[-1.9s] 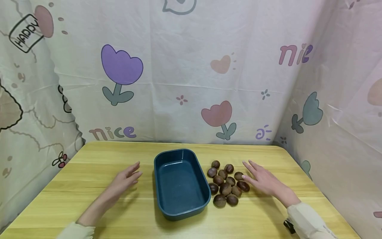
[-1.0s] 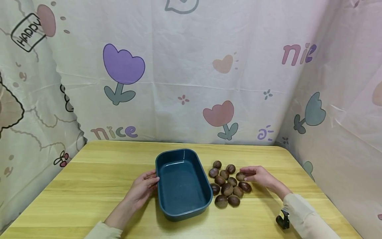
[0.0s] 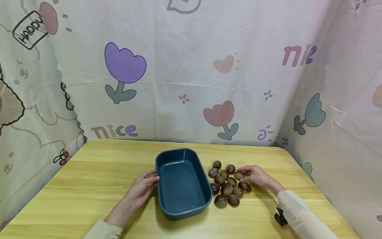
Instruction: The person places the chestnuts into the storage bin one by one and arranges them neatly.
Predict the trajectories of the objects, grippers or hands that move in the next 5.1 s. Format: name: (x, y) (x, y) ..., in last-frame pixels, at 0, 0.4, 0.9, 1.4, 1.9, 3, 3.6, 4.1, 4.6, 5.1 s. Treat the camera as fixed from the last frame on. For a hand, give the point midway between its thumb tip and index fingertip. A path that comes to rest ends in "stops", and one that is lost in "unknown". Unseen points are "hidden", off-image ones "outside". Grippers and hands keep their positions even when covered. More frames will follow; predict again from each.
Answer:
light brown chestnut: (239, 175) (238, 175) (238, 166) (224, 154) (197, 145) (164, 159) (163, 167) (164, 170) stops
right hand: (237, 178) (236, 177) (236, 170) (220, 157) (194, 149) (158, 161) (158, 169) (158, 170) (159, 169) (155, 164)

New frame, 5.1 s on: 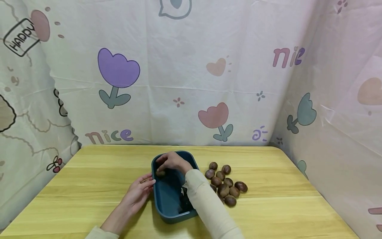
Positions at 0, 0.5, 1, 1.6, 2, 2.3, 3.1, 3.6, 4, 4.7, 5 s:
dark brown chestnut: (226, 169) (226, 169) (226, 169) (226, 169) (226, 169) (226, 170) (227, 170) (224, 160) (214, 151) (186, 150) (173, 149)
right hand: (151, 168) (159, 153) (186, 152) (213, 161) (221, 169) (224, 171) (224, 172) (220, 162) (211, 153) (183, 153) (169, 153)

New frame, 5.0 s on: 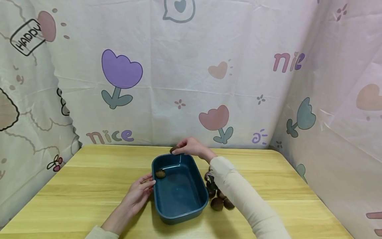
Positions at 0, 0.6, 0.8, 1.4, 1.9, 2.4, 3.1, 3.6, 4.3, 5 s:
dark brown chestnut: (174, 150) (160, 158) (160, 165) (160, 175) (162, 178) stops
right hand: (170, 154) (155, 162) (155, 168) (156, 179) (157, 181) (157, 181) (161, 165) (176, 152) (207, 164) (218, 178)

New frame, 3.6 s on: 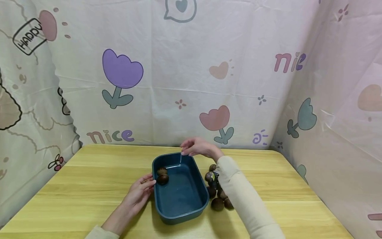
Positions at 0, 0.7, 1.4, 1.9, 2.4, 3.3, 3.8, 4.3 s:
brown chestnut: (220, 178) (220, 178) (220, 178) (220, 177) (220, 177) (212, 168) (196, 162) (169, 161)
right hand: (177, 152) (207, 164) (218, 179) (217, 180) (216, 179) (207, 169) (189, 164) (163, 164)

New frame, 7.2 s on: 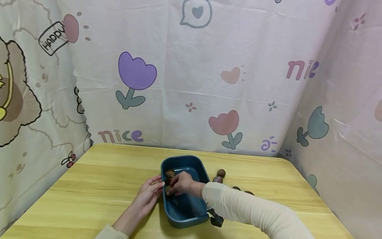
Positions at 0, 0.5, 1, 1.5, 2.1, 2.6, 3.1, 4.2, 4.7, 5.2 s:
large reddish-brown chestnut: (250, 196) (250, 196) (250, 196) (250, 196) (250, 196) (250, 196) (249, 195) (239, 179) (221, 177) (198, 181)
right hand: (164, 193) (166, 192) (172, 171) (198, 167) (230, 181) (245, 194) (246, 198) (235, 182) (217, 181) (193, 185)

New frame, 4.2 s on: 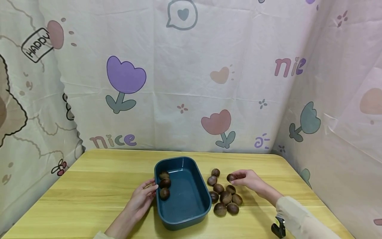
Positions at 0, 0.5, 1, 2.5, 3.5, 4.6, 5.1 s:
large reddish-brown chestnut: (232, 178) (214, 177) (191, 182) (167, 200) (167, 203) stops
right hand: (228, 181) (210, 181) (186, 186) (161, 203) (164, 200) (200, 180) (225, 189)

